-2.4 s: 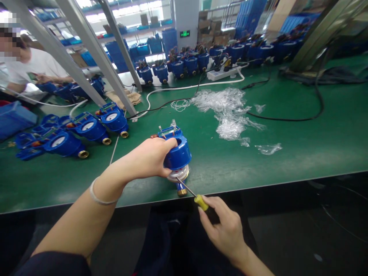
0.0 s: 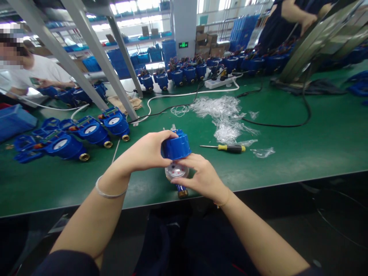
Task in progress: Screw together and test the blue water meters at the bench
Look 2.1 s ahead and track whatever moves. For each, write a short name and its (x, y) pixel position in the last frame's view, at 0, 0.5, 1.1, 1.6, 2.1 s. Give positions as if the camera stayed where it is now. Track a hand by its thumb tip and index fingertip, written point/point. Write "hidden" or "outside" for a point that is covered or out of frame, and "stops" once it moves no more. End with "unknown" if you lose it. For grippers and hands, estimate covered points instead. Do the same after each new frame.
clear plastic film piece: (178, 169) (177, 167) (176, 164) (192, 155) (220, 132)
left hand: (173, 160)/(179, 140) (171, 160)/(178, 139) (173, 160)/(178, 140) (170, 161)/(173, 140) (171, 172)/(175, 152)
right hand: (172, 178)/(172, 165) (170, 162)/(173, 168) (174, 158)/(174, 162) (198, 150)/(197, 152) (223, 119)/(225, 115)

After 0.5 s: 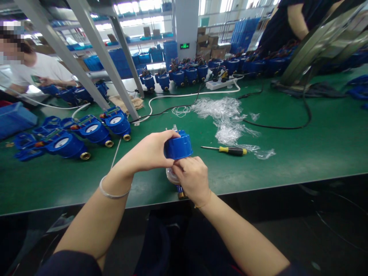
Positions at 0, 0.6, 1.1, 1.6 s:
clear plastic film piece: (178, 167) (177, 164) (194, 156) (221, 133)
left hand: (173, 160)/(180, 139) (175, 160)/(180, 140) (172, 161)/(175, 140) (173, 173)/(177, 152)
right hand: (172, 162)/(174, 169) (176, 158)/(175, 163) (199, 151)/(198, 152) (224, 120)/(226, 116)

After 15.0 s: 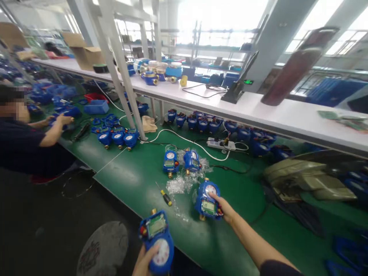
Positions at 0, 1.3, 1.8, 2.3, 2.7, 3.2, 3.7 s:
blue water meter: (209, 200) (207, 167) hidden hidden hidden hidden hidden

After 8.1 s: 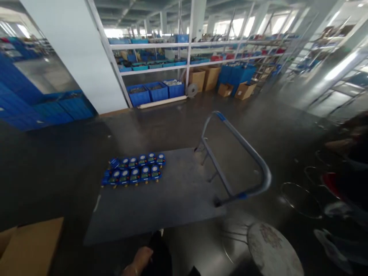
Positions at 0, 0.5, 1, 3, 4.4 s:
blue water meter: (145, 173) (145, 173) (146, 173) outside hidden

